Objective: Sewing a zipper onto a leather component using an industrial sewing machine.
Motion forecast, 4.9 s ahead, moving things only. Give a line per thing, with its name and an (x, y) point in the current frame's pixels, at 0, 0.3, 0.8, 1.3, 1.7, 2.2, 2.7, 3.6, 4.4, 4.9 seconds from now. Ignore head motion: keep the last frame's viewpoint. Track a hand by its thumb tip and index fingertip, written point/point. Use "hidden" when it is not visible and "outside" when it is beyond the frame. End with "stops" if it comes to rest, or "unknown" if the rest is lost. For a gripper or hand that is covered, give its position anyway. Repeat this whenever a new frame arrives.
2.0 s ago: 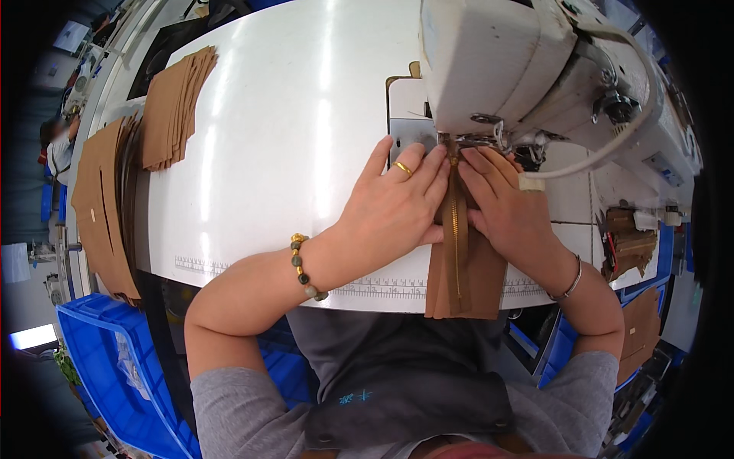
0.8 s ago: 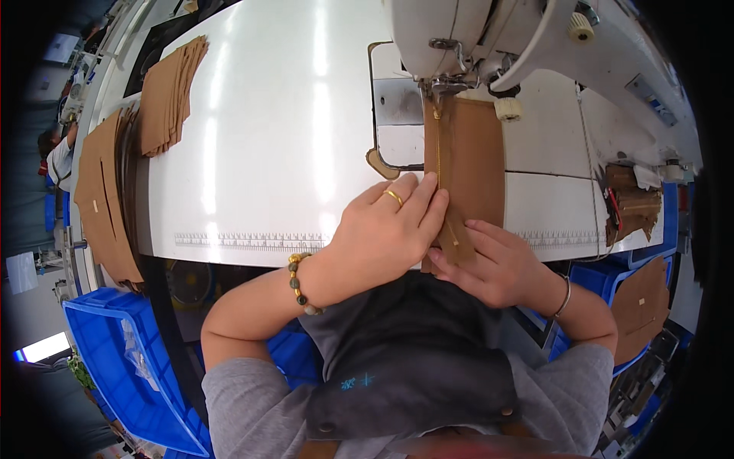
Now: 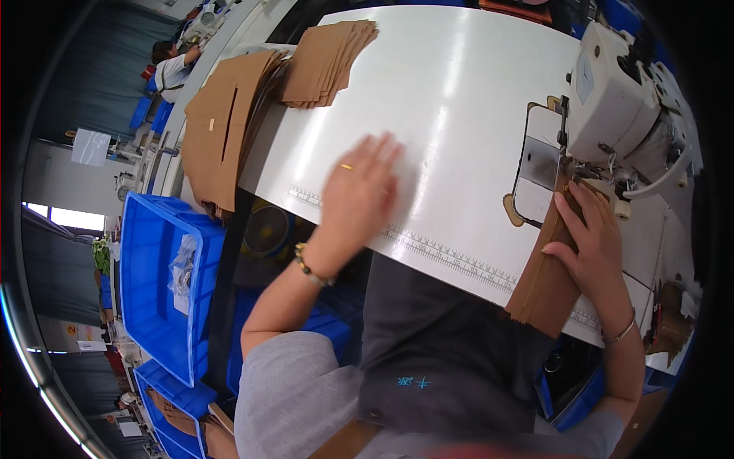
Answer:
brown strip with brass zipper: (555, 258) (556, 261) (553, 267) (556, 307) (528, 275) (531, 281) (532, 284) (535, 283) stops
brown leather panel with slot: (218, 129) (218, 123) (478, 254) (498, 282) (503, 281) (507, 273) stops
left hand: (383, 181)/(391, 147) (234, 143)/(229, 137) (457, 335)/(513, 290) (523, 270)/(543, 212) (535, 250)/(546, 191) (545, 251)/(563, 202) (565, 223)/(591, 185) (533, 231)/(556, 195) (537, 224)/(554, 188) (538, 221)/(554, 185)
right hand: (545, 250)/(560, 195) (544, 252)/(561, 194) (548, 248)/(557, 199) (563, 240)/(569, 201) (559, 244)/(571, 202) (552, 247)/(570, 201) (555, 248)/(576, 198) (541, 256)/(568, 199) (553, 248)/(565, 210) (549, 253)/(565, 211)

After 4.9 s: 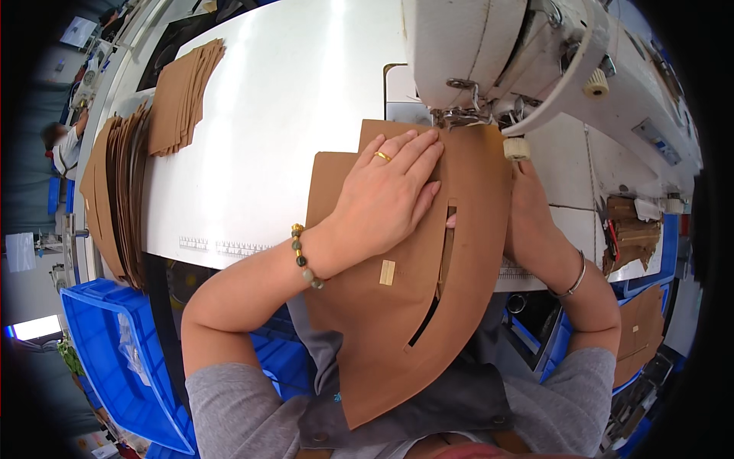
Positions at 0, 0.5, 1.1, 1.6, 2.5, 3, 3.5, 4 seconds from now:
brown strip with brass zipper: (447, 247) (449, 203) (449, 201) (445, 205) (444, 208) stops
brown leather panel with slot: (407, 250) (409, 215) stops
left hand: (430, 187)/(436, 144) (423, 128)/(417, 97) (427, 176)/(431, 134) (423, 186)/(436, 148) (426, 181)/(437, 144) (431, 181)/(436, 145) (433, 191)/(434, 145) (431, 193)/(430, 148)
right hand: (454, 216)/(458, 166) (458, 214)/(453, 166) (467, 208)/(450, 160) (468, 208)/(451, 161) (469, 207)/(452, 161) (478, 200)/(470, 174) (451, 199)/(461, 151) (451, 197)/(460, 149)

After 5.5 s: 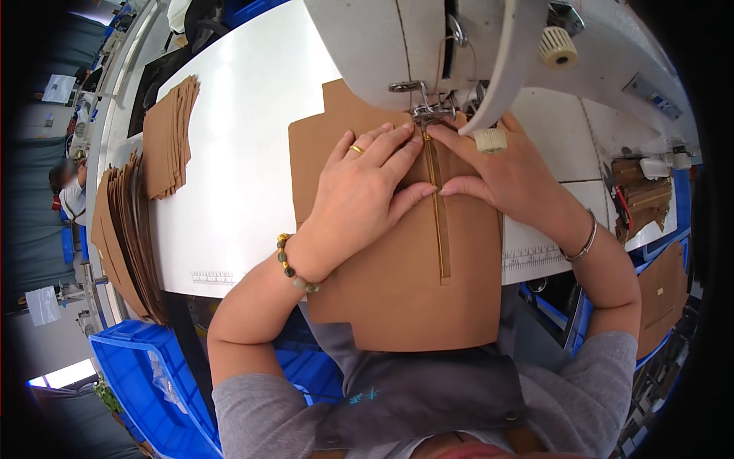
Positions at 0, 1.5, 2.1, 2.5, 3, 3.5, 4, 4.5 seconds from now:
brown strip with brass zipper: (439, 207) (438, 204) (440, 203) (439, 199) (437, 201) (454, 242) (455, 236) (444, 197)
brown leather panel with slot: (397, 215) (398, 208) (399, 207) (399, 205) (398, 206) (394, 224) (383, 221) (387, 218)
left hand: (425, 188)/(414, 138) (428, 190)/(416, 140) (428, 189)/(415, 136) (426, 184)/(413, 134) (430, 313)/(439, 268) (395, 281)/(392, 271) (375, 276)/(385, 268) (396, 299)/(400, 270)
right hand: (445, 189)/(444, 135) (454, 166)/(449, 134) (445, 185)/(437, 143) (445, 181)/(434, 139) (494, 201)/(491, 174) (447, 286)/(449, 276) (441, 286)/(437, 276) (445, 284)/(446, 275)

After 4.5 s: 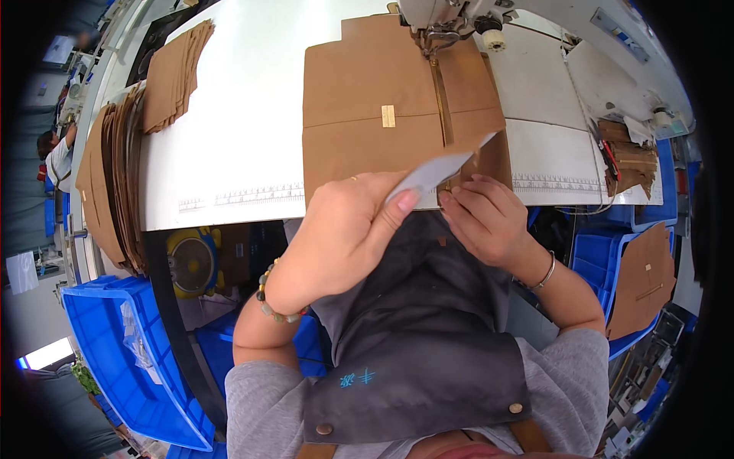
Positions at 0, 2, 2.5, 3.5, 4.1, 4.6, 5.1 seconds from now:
brown leather panel with slot: (401, 115) (407, 129) (405, 127) (402, 128) (402, 121) stops
left hand: (409, 192)/(409, 176) (462, 271)/(447, 202) (429, 213)/(443, 189) (431, 164)/(425, 90) (428, 147)/(423, 77) (428, 146)/(422, 76) (425, 179)/(428, 110)
right hand: (447, 212)/(449, 199) (510, 212)/(513, 198) (461, 214)/(455, 176) (450, 158)/(443, 95) (448, 142)/(440, 81) (452, 135)/(446, 69) (457, 187)/(450, 115)

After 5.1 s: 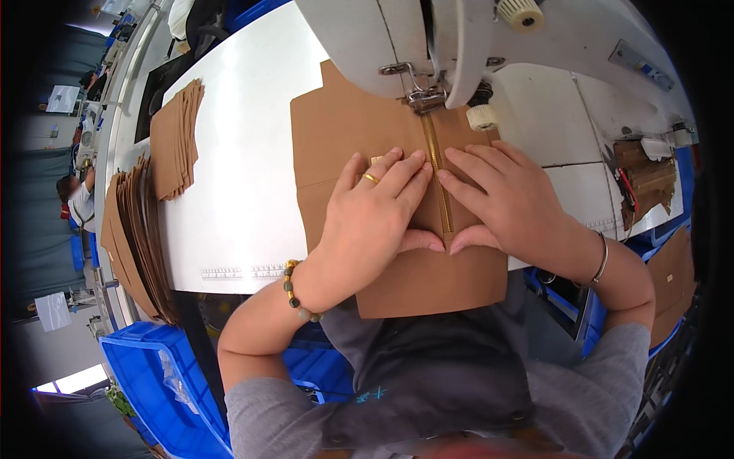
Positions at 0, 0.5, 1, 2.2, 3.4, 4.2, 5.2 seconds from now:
brown strip with brass zipper: (437, 174) (432, 150) (430, 139) (429, 128) hidden hidden hidden
brown leather panel with slot: (397, 181) (395, 155) (391, 138) (380, 116) (369, 103) (361, 98) (367, 85)
left hand: (428, 242)/(425, 169) (427, 194)/(414, 122) (428, 214)/(413, 150) (431, 195)/(420, 143) (433, 190)/(423, 134) (430, 176)/(418, 121) (438, 166)/(427, 122)
right hand: (461, 246)/(449, 174) (447, 202)/(438, 137) (451, 210)/(446, 158) (452, 182)/(444, 143) (458, 152)/(447, 131) (449, 162)/(439, 124) unknown

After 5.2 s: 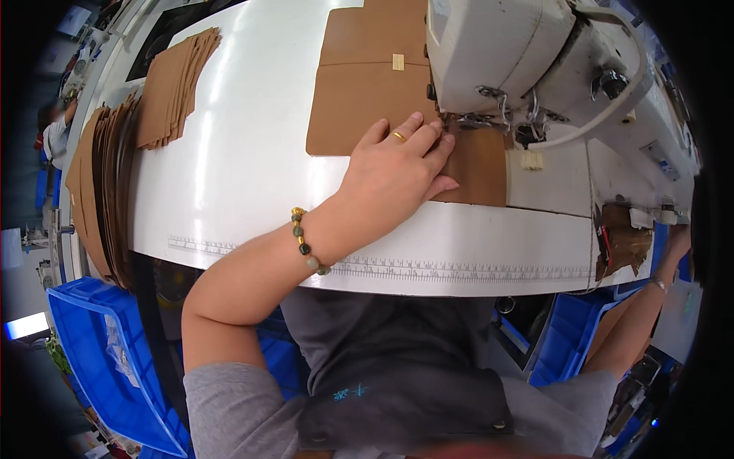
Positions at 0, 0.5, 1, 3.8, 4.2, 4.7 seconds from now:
brown strip with brass zipper: hidden hidden hidden (542, 168) (538, 175) (499, 177)
brown leather panel with slot: (401, 86) (400, 86) (401, 84) (528, 158) (528, 162) (492, 160)
left hand: (447, 184)/(448, 140) (448, 183)/(448, 140) (448, 183)/(448, 139) (470, 179)/(495, 154) (470, 189)/(508, 160) (405, 180)/(436, 149)

